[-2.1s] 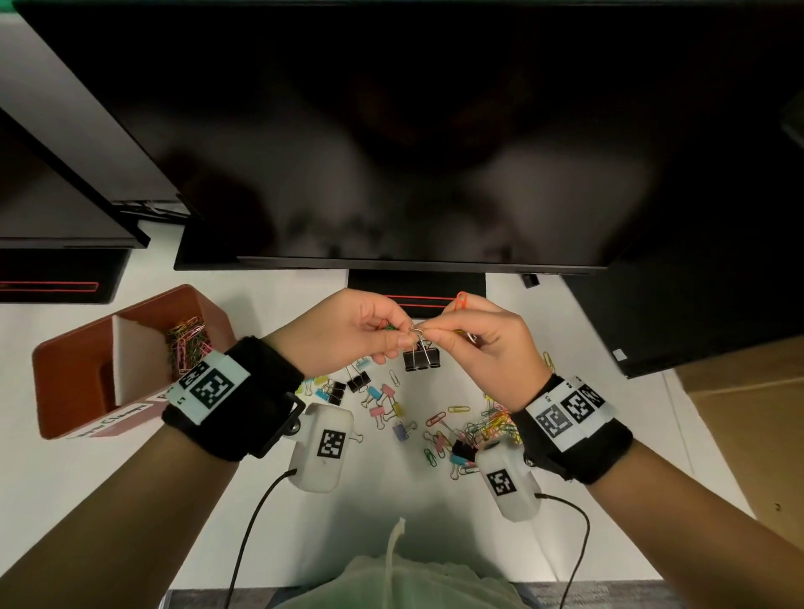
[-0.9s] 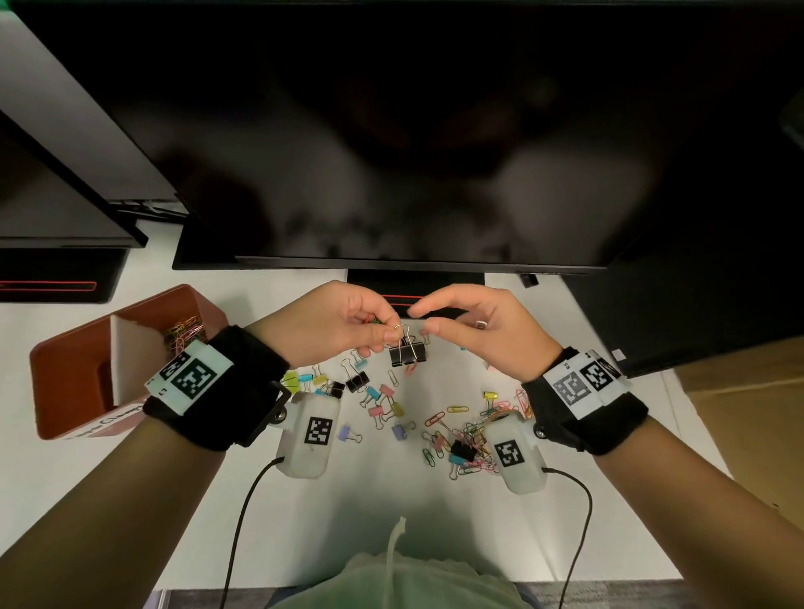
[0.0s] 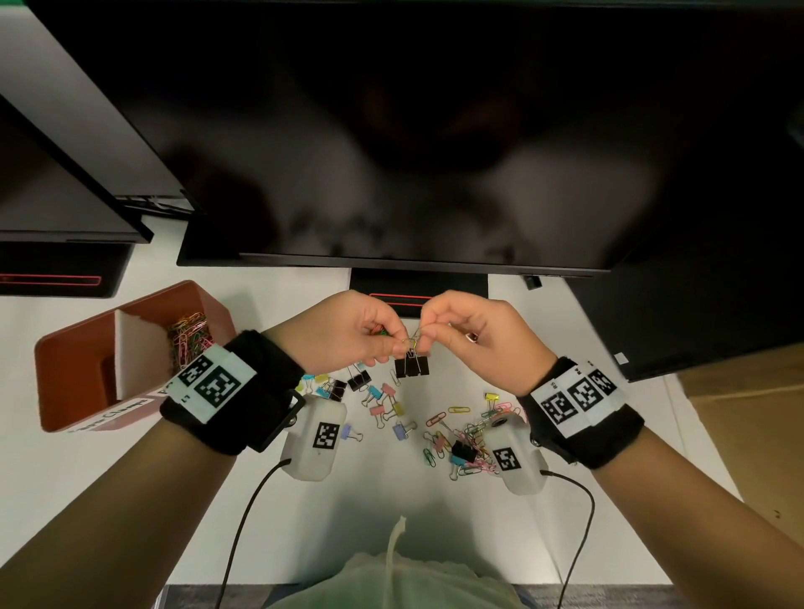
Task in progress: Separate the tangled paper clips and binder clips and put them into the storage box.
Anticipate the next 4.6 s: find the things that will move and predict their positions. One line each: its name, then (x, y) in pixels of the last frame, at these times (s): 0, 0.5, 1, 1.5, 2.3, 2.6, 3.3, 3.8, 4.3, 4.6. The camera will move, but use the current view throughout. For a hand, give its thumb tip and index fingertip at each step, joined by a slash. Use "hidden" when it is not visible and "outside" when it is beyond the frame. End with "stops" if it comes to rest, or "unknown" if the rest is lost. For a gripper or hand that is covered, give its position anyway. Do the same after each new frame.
large black binder clip: (411, 365) (413, 358) (408, 365) (425, 375) hidden hidden (402, 355) stops
tangled yellow paper clips: (416, 338) (416, 337) (412, 343) (430, 345) (363, 345) hidden hidden hidden hidden hidden
left hand: (409, 345)/(413, 345) (404, 339)/(410, 340) (405, 343)/(409, 345) (416, 361)/(417, 363) (294, 374)/(299, 361) (104, 319)/(136, 327) (364, 381)/(373, 368) (461, 407)/(460, 399) (429, 394)/(431, 395) (433, 426)/(431, 429)
right hand: (423, 328)/(419, 333) (434, 326)/(431, 317) (425, 339)/(415, 334) (436, 340)/(429, 336) (362, 344)/(351, 347) (143, 319)/(135, 325) (483, 375)/(476, 354) (510, 351)/(511, 339) (508, 349)/(503, 351) (511, 349)/(504, 349)

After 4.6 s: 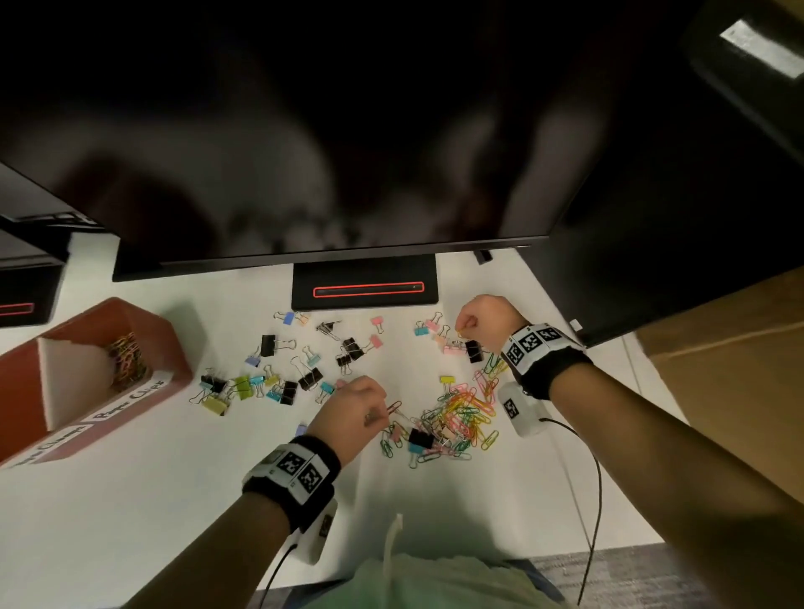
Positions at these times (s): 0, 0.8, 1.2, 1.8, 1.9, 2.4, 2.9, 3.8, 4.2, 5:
large black binder clip: (352, 348) (352, 348) (352, 348) (352, 348) (352, 348) (352, 348) (353, 349) (355, 350) (323, 334) (316, 336)
bunch of yellow paper clips: hidden (452, 403) (469, 389) (447, 410) (445, 410) (384, 369) (103, 360) hidden hidden hidden
left hand: (386, 417)/(383, 421) (395, 403)/(401, 401) (430, 395)/(441, 367) (414, 371)/(416, 370) (413, 372)/(414, 372) (257, 355)/(257, 361) (81, 375)/(102, 362) (352, 365)/(351, 343) (311, 340)/(309, 332) (345, 361)/(350, 363)
right hand: (463, 329)/(458, 329) (462, 407)/(454, 395) (478, 392)/(473, 382) (451, 414)/(449, 404) (452, 412)/(451, 403) (381, 373)/(380, 366) (103, 369)/(105, 357) (409, 416)/(405, 401) (424, 391)/(421, 382) (434, 396)/(431, 382)

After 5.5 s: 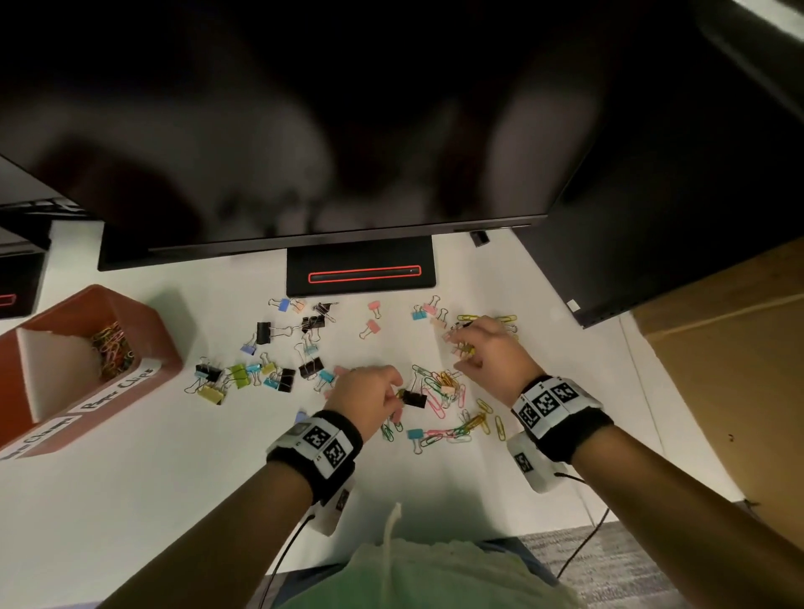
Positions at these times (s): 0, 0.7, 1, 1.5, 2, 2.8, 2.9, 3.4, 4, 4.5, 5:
black binder clip: (413, 399) (420, 383) (430, 388) (369, 353) (361, 349) stops
small bunch of yellow paper clips: hidden hidden hidden hidden (443, 380) (424, 364) (421, 364) (425, 363) (387, 340) (67, 343) hidden
green paper clips: (387, 432) (387, 432) (387, 432) (387, 432) (390, 434) (414, 397) (415, 395) (408, 394) (308, 349) hidden hidden
left hand: (398, 394)/(400, 379) (417, 390)/(434, 354) (418, 386)/(424, 380) (366, 362)/(370, 338) (385, 433)/(397, 420) (396, 412)/(395, 412) (392, 419)/(394, 415) (399, 388)/(405, 382) (305, 353)/(313, 346) (82, 359)/(81, 339) (235, 389)/(242, 373)
right hand: (459, 363)/(450, 340) (476, 368)/(472, 353) (485, 367)/(479, 353) (435, 365)/(432, 339) (439, 390)/(435, 369) (431, 371)/(416, 354) (429, 367)/(417, 356) (430, 362)/(426, 357) (388, 343)/(388, 335) (71, 353)/(69, 340) (326, 401)/(327, 375)

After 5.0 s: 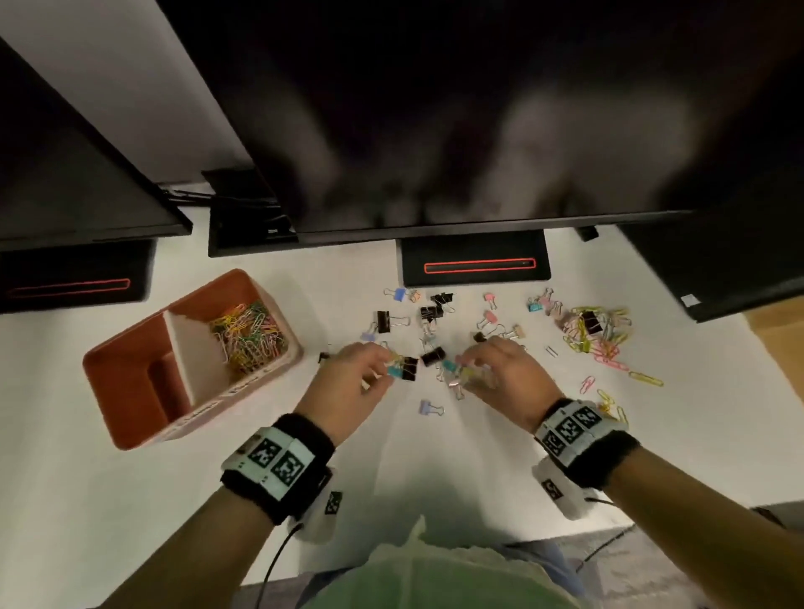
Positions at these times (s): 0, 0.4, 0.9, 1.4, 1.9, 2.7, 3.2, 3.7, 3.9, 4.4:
left hand: (387, 375)/(392, 359) (469, 383)/(458, 366) (446, 380)/(461, 354) (441, 368)/(439, 362) (401, 380)/(388, 344) (386, 399)/(388, 374) (546, 407)/(544, 382) (546, 418)/(547, 396) (561, 422)/(550, 382) (559, 396)/(555, 385)
right hand: (462, 389)/(461, 364) (481, 384)/(480, 379) (488, 386)/(482, 369) (493, 378)/(494, 380) (471, 367)/(465, 365) (486, 363)/(481, 364) (627, 394)/(628, 393) (612, 404)/(611, 403) (608, 408)/(591, 372) (593, 404)/(576, 366)

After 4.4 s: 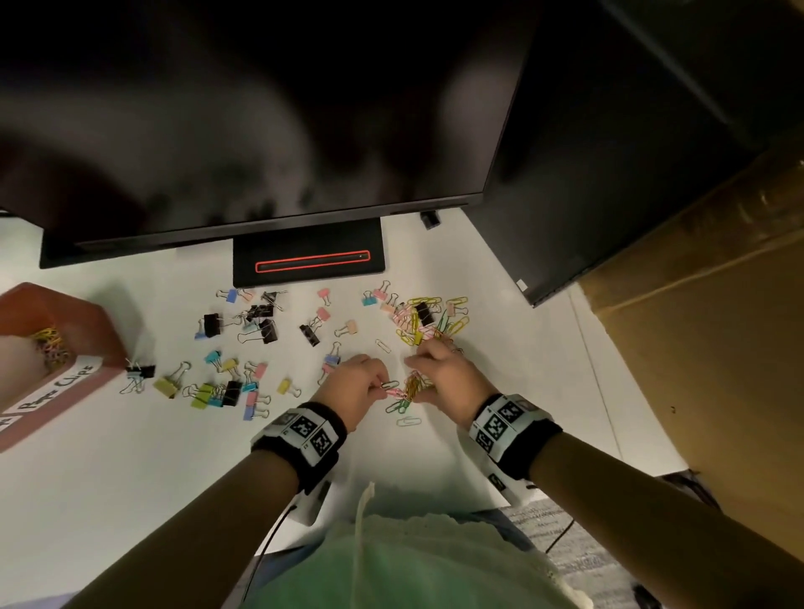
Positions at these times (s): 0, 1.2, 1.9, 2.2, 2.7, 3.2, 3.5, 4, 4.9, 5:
bunch of pink paper clips: hidden (428, 368) (409, 363) (409, 357) (410, 363) (189, 332) outside hidden hidden hidden
bunch of mostly yellow paper clips: hidden (384, 382) (393, 373) (387, 372) (364, 359) (90, 327) hidden hidden hidden hidden
large green paper clip: hidden (387, 370) (387, 370) (387, 370) (387, 370) (387, 370) (387, 370) (387, 370) (387, 370) (370, 367)
yellow paper clip: hidden (436, 394) (436, 394) (436, 394) (436, 394) (436, 394) (436, 394) (434, 387) (432, 375) (432, 375)
left hand: (384, 390)/(384, 380) (381, 394)/(372, 370) (386, 379)/(385, 368) (381, 371)/(380, 364) (360, 361)/(358, 356) (97, 343)/(92, 348) (11, 348)/(2, 351) (212, 359)/(219, 340) (360, 360)/(367, 346) (365, 359)/(366, 352)
right hand: (417, 397)/(407, 359) (430, 392)/(435, 355) (412, 366)/(413, 355) (418, 365)/(411, 353) (404, 364)/(416, 367) (189, 341)/(196, 334) (0, 351)/outside (329, 389)/(328, 364) (435, 380)/(431, 370) (435, 378)/(434, 372)

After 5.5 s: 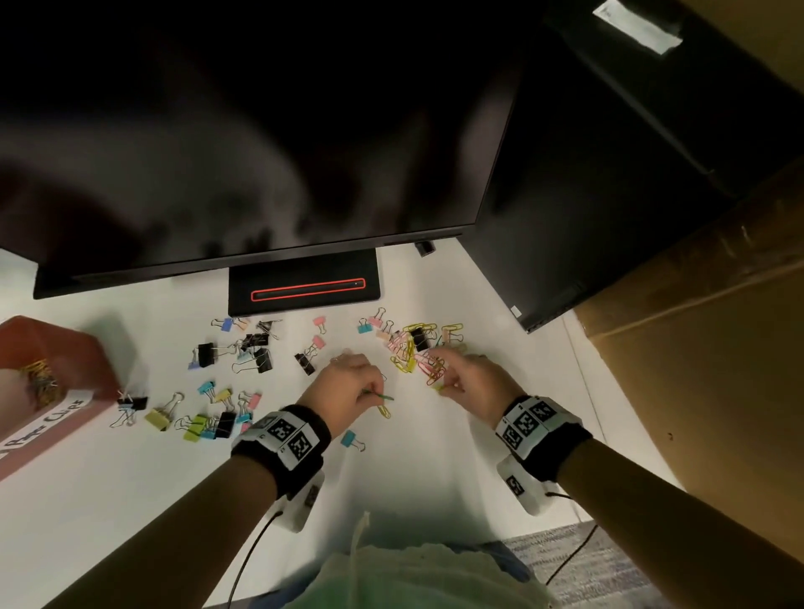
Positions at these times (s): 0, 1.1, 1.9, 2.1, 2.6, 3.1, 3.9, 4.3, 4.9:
large green paper clip: (382, 397) (392, 398) (219, 360) (70, 380) hidden hidden hidden hidden hidden
yellow paper clip: (437, 383) (423, 379) (344, 376) (190, 385) hidden hidden hidden hidden hidden
left hand: (381, 399)/(377, 392) (381, 393)/(391, 396) (242, 369)/(240, 368) (90, 385)/(80, 386) outside (260, 401)/(271, 377) (355, 389)/(360, 391) (388, 377)/(405, 361) (374, 378)/(371, 378)
right hand: (441, 391)/(428, 354) (424, 379)/(428, 372) (344, 376)/(346, 370) (199, 385)/(200, 379) outside (381, 382)/(375, 363) (425, 386)/(427, 386) (453, 346)/(438, 334) (457, 381)/(450, 376)

